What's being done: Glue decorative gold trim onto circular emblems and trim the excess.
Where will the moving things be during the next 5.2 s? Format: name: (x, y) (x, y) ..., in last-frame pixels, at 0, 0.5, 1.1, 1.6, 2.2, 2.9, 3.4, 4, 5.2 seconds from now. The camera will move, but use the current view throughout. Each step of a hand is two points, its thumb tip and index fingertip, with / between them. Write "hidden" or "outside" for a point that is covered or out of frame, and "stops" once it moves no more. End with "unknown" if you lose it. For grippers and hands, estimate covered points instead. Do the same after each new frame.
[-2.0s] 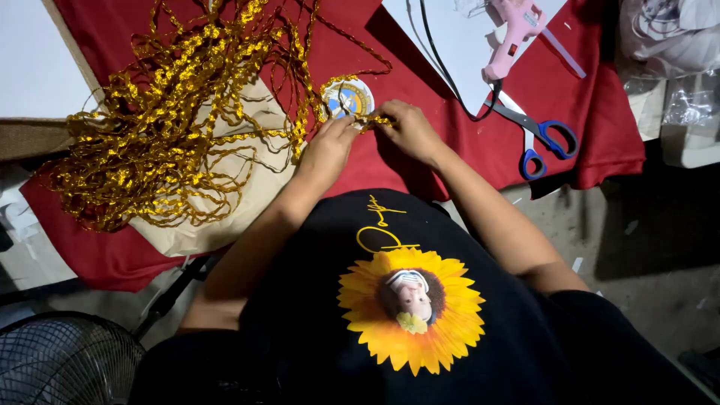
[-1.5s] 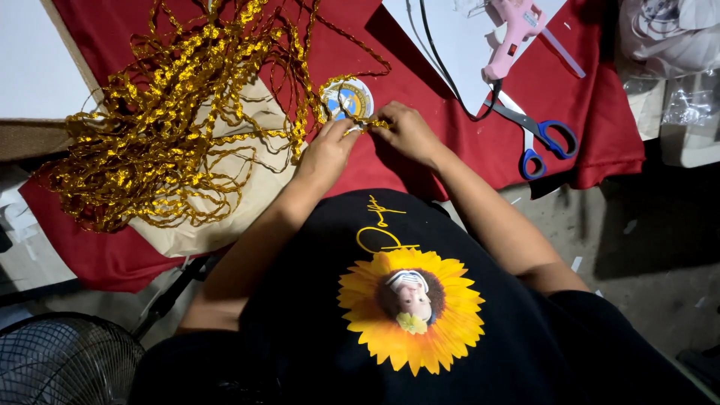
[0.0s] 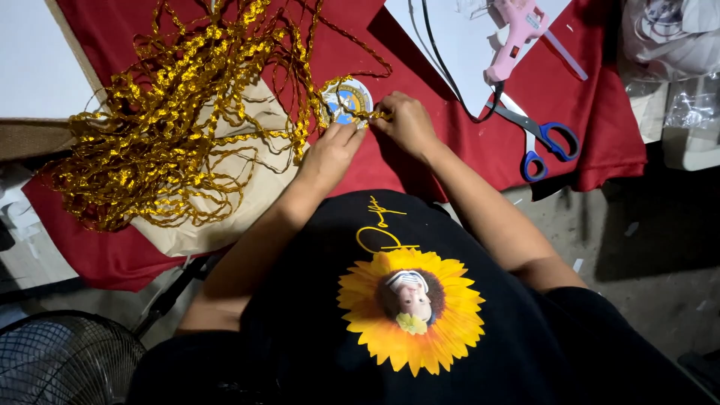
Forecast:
gold sequin trim strand: (367, 115) (369, 114) (371, 111) (371, 111) (372, 106) (335, 27) (359, 65) (378, 95) (369, 112)
left hand: (350, 148)/(362, 129) (350, 148)/(362, 128) (353, 149)/(363, 128) (357, 145)/(368, 121) (359, 126)/(368, 109) (331, 53)/(366, 45) (386, 38)/(392, 19) (370, 109)/(369, 81) (356, 101)/(360, 89)
right hand: (375, 121)/(379, 112) (384, 116)/(383, 106) (380, 111)/(380, 102) (379, 111)/(381, 101) (378, 110)/(381, 97) (363, 52)/(357, 37) (412, 6)/(404, 30) (438, 104)/(433, 124) (376, 116)/(380, 108)

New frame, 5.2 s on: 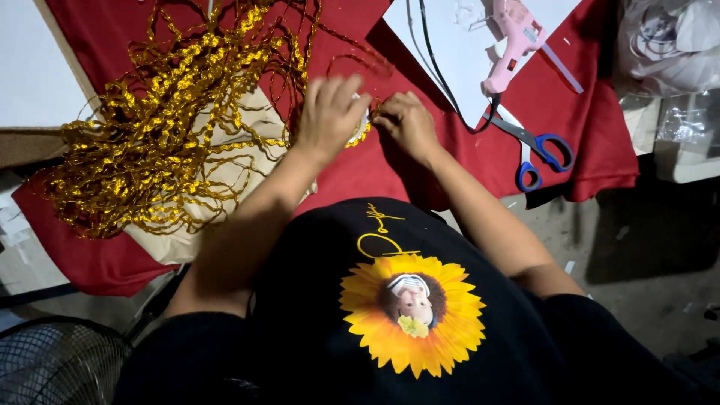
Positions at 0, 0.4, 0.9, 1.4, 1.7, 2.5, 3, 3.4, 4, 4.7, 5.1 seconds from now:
left hand: (358, 107)/(363, 95) (353, 137)/(360, 122) (356, 141)/(367, 125) (356, 142)/(366, 126) (356, 135)/(366, 120) (343, 134)/(352, 125) (349, 146)/(352, 131) (349, 144)/(351, 131) (349, 143)/(350, 130) stops
right hand: (376, 121)/(381, 113) (374, 120)/(377, 113) (374, 118)/(377, 111) (374, 114)/(377, 106) (374, 113)/(380, 105) (381, 138)/(367, 117) (378, 151)/(363, 133) (377, 152)/(360, 132) (379, 144)/(382, 143) (365, 151)/(366, 144) (449, 114)/(454, 117)

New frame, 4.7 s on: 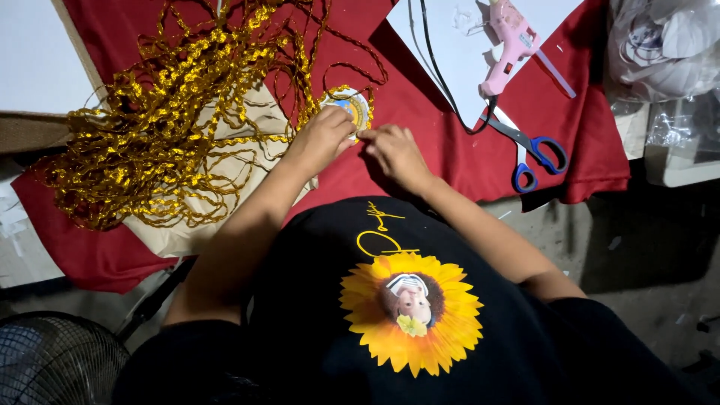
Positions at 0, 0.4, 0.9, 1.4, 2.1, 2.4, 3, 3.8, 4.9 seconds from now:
round blue and white emblem: (345, 115) (346, 113) (343, 114) (342, 123) (342, 95) (334, 11) (342, 93) (336, 107) (342, 107)
gold sequin trim strand: (371, 110) (371, 109) (369, 107) (367, 111) (377, 80) (380, 27) (354, 48) (353, 50) (344, 62)
left hand: (352, 142)/(353, 130) (351, 139)/(354, 129) (344, 124)/(338, 98) (332, 117)/(325, 93) (331, 66)/(339, 64) outside (328, 92)/(334, 86) (324, 100)/(329, 92) (322, 97)/(323, 89)
right hand: (367, 152)/(368, 146) (449, 119)/(454, 121) (403, 136)/(405, 133) (374, 125)/(377, 119) (408, 84)/(402, 93) (376, 130)/(360, 110) (367, 136)/(376, 123) (363, 131)/(382, 101) (376, 121)/(366, 91)

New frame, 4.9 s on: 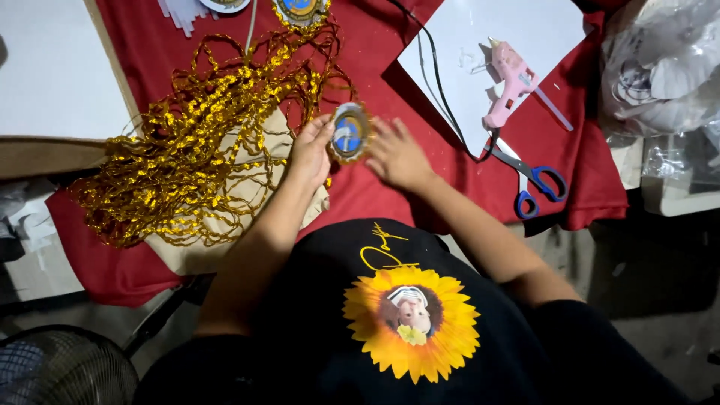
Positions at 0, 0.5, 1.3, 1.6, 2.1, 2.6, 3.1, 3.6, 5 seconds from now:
round blue and white emblem: (349, 133) (366, 122) (350, 106) (363, 111) (347, 127) (349, 114) (340, 115) (340, 118) (375, 134)
gold sequin trim strand: (351, 92) (386, 86) (379, 85) (392, 97) (393, 114) (378, 107) (347, 118) (347, 123) (401, 95)
pink hot glue gun: (513, 82) (513, 82) (513, 82) (513, 82) (513, 82) (513, 82) (504, 79) (544, 57) (654, 30)
white paper sheet: (484, 64) (484, 64) (484, 64) (484, 64) (484, 64) (484, 64) (484, 64) (484, 64) (510, 30)
left hand: (330, 124)/(331, 117) (350, 104)/(345, 90) (346, 137)/(344, 144) (353, 139)/(350, 146) (329, 143)/(315, 147) (375, 145)/(367, 132) (353, 132)/(346, 132) (351, 137)/(343, 132) (425, 33)/(426, 42)
right hand: (380, 147)/(371, 119) (387, 135)/(387, 140) (428, 109)/(421, 118) (421, 122)/(413, 123) (398, 118)/(395, 121) (384, 114)/(379, 117) (517, 93)/(514, 92) (533, 70)/(565, 67) (620, 62)/(608, 51)

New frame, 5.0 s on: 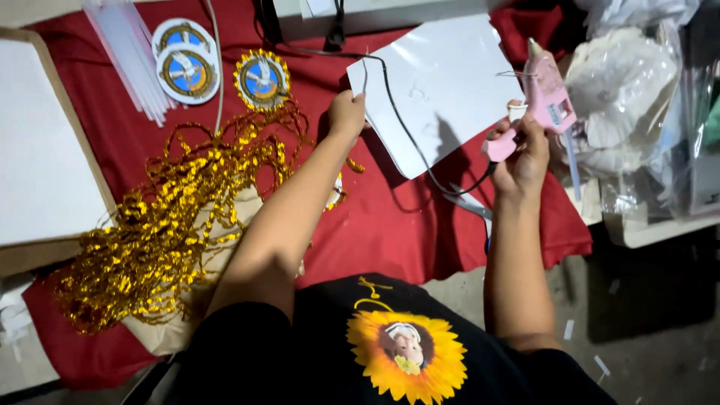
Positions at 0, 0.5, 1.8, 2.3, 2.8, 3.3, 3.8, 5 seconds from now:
round blue and white emblem: (332, 191) (332, 191) hidden (313, 184) (310, 176) stops
gold sequin trim strand: (352, 164) (352, 164) (352, 164) (352, 164) (313, 192) (305, 192) stops
pink hot glue gun: (543, 99) (531, 59) (513, 41) (440, 154) (365, 184) (346, 189) stops
white paper sheet: (433, 92) (416, 80) (417, 74) (391, 135) stops
left hand: (363, 93)/(366, 100) (345, 76)/(328, 70) (349, 39)/(333, 40) (316, 186)/(316, 174) (319, 197)/(312, 191) (311, 198)/(311, 195) stops
right hand: (531, 117)/(520, 106) (522, 84)/(517, 84) (506, 72)/(497, 62) (450, 174)/(450, 161) (378, 183)/(377, 178) (362, 190)/(366, 181) stops

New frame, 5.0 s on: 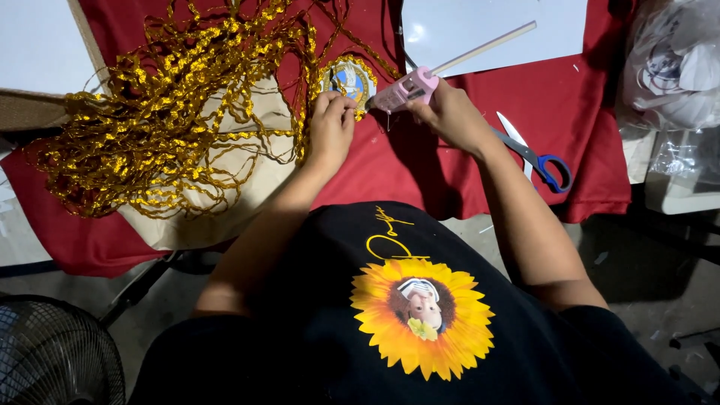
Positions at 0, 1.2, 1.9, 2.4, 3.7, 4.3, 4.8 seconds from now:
gold sequin trim strand: (344, 96) (345, 95) (344, 96) (344, 96) (349, 102) (351, 103) (357, 105)
pink hot glue gun: (407, 91) (416, 82) (415, 77) (410, 79) (520, 40) stops
right hand: (411, 104)/(420, 96) (419, 94)/(428, 88) (418, 88)/(429, 82) (411, 95)/(429, 80) (529, 61)/(530, 66) (472, 81)/(479, 95) (368, 120)/(373, 111)

